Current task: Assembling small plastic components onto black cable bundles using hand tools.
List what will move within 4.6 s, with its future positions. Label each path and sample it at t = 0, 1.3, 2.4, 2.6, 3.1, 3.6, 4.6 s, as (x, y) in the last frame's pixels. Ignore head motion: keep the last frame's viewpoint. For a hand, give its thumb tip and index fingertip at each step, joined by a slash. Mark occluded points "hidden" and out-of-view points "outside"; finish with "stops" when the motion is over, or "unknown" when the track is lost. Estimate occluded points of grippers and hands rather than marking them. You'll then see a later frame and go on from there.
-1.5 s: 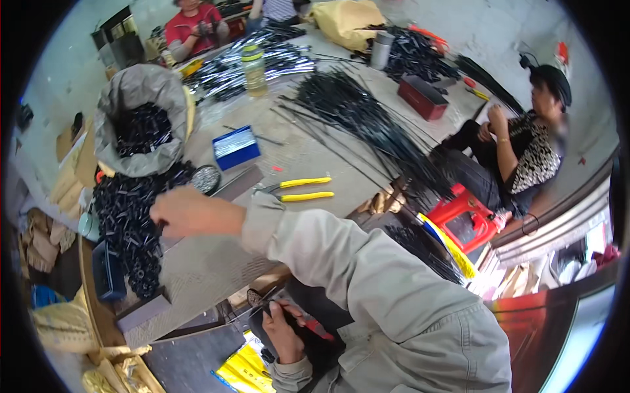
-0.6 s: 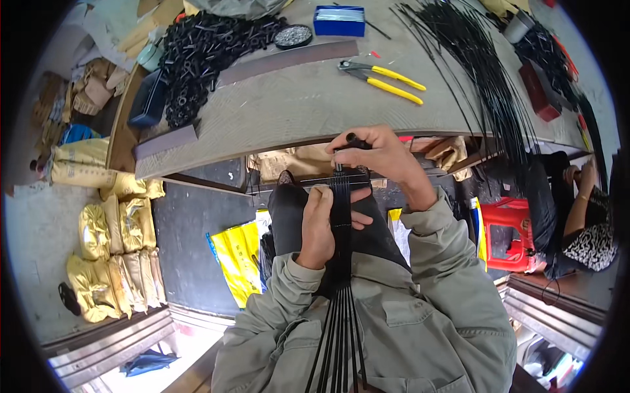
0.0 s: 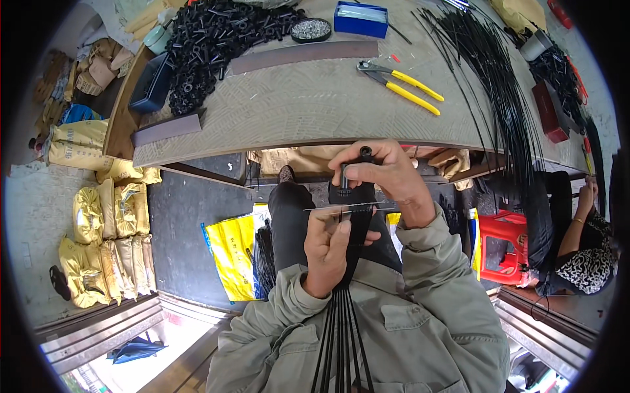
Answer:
bundle of black ribs threaded on wire: (346, 260) (348, 268) (339, 266) (339, 255) (344, 256) (337, 262) (336, 268)
black plastic notched hub: (345, 183) (337, 197) (322, 194) (320, 193) (322, 199) (309, 207) hidden
black plastic tube sleeve: (365, 155) (356, 170) hidden hidden (366, 201) (355, 208) (367, 222)
left hand: (343, 220)/(343, 210) (345, 225)/(338, 202) (311, 216)/(302, 200) (310, 209)/(300, 193) (312, 212)/(301, 195) (299, 218)/(287, 204) (323, 221)/(309, 207)
right hand: (346, 173)/(335, 166) (336, 188)/(323, 175) (347, 163)/(333, 157) (342, 197)/(332, 183) (340, 193)/(332, 184) (336, 197)/(332, 192) (334, 227)/(332, 220)

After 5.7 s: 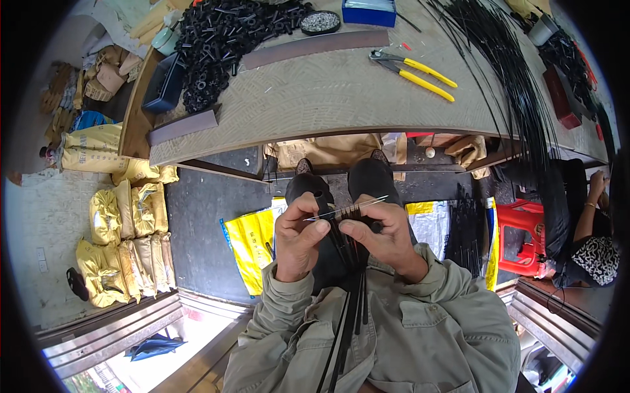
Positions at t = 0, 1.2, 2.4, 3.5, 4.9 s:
black plastic notched hub: (323, 204) hidden (345, 186) (334, 185) (293, 209)
black plastic tube sleeve: hidden hidden (337, 149) (325, 151) (270, 181)
left hand: (327, 222)/(324, 209) (351, 193)/(358, 184) (345, 200)/(341, 180) (337, 196)/(334, 177) (289, 223)/(299, 194)
right hand: (344, 231)/(341, 217) (383, 152)/(380, 134) (314, 177)/(338, 144) (321, 173)/(319, 140) (317, 223)/(316, 218)

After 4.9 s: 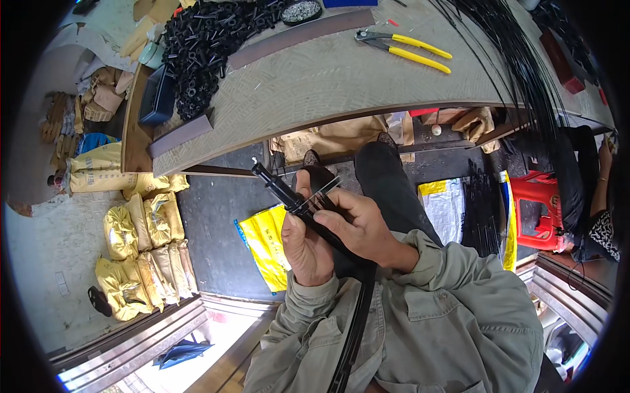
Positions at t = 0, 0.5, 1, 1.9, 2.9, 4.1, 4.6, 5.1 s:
bundle of black ribs threaded on wire: (359, 265) (358, 262) (311, 224) (267, 227) (271, 237) (259, 238) (281, 216) (310, 229)
black plastic notched hub: (294, 202) (305, 210) (324, 191) (269, 205) (268, 217) hidden hidden hidden
black plastic tube sleeve: (268, 177) (277, 181) (308, 170) (239, 189) (233, 205) hidden hidden hidden
left hand: (291, 218)/(300, 186) (297, 226)/(309, 182) (333, 218)/(296, 174) (260, 220)/(260, 198) (255, 227)/(261, 209) (254, 232)/(260, 208) (288, 207)/(299, 188) (312, 233)/(316, 208)
right hand: (320, 215)/(319, 210) (322, 218)/(316, 223) (331, 212)/(339, 203) (286, 219)/(289, 211) (283, 227)/(285, 218) (289, 230)/(293, 220) (315, 225)/(325, 218) (313, 235)/(317, 205)

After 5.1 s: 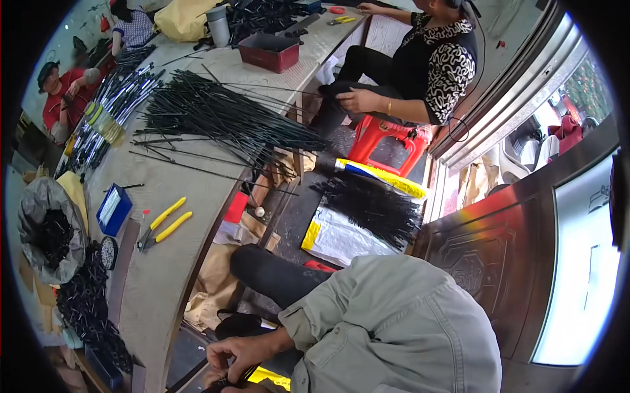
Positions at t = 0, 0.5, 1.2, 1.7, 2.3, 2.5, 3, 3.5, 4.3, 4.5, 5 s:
bundle of black ribs threaded on wire: (226, 383) (231, 386) outside (217, 386) (235, 387) (234, 385) (233, 383) outside outside outside (244, 390)
black plastic notched hub: hidden hidden hidden (219, 376) (234, 381) (233, 378) (231, 376) (254, 382) (253, 383) (256, 386) (238, 378)
black plastic tube sleeve: hidden hidden hidden (209, 379) (232, 380) (229, 376) (229, 375) (249, 383) (249, 384) (252, 387) (236, 379)
yellow-handled pliers: (163, 225) (163, 225) (163, 225) (159, 226) (206, 306) (212, 331) (239, 329) (261, 343) (261, 353) (273, 356) (249, 339)
left hand: (222, 388)/(216, 373) (243, 372)/(230, 370) (229, 388)/(218, 384) (226, 368)/(219, 371) (234, 371)/(225, 378) (237, 371)/(222, 376) (239, 373)/(223, 377) (257, 374)/(226, 371) (274, 382)/(239, 367) (280, 388)/(248, 370) (259, 370)/(224, 365)
right hand: (235, 383)/(220, 367) (242, 380)/(228, 367) (251, 384)/(238, 380) (173, 230)/(168, 212) (217, 319)/(209, 313) (207, 319)/(187, 332) (224, 318)/(217, 325) (274, 328)/(256, 335) (270, 333)/(237, 336) (295, 350)/(283, 351) (264, 333)/(239, 332)

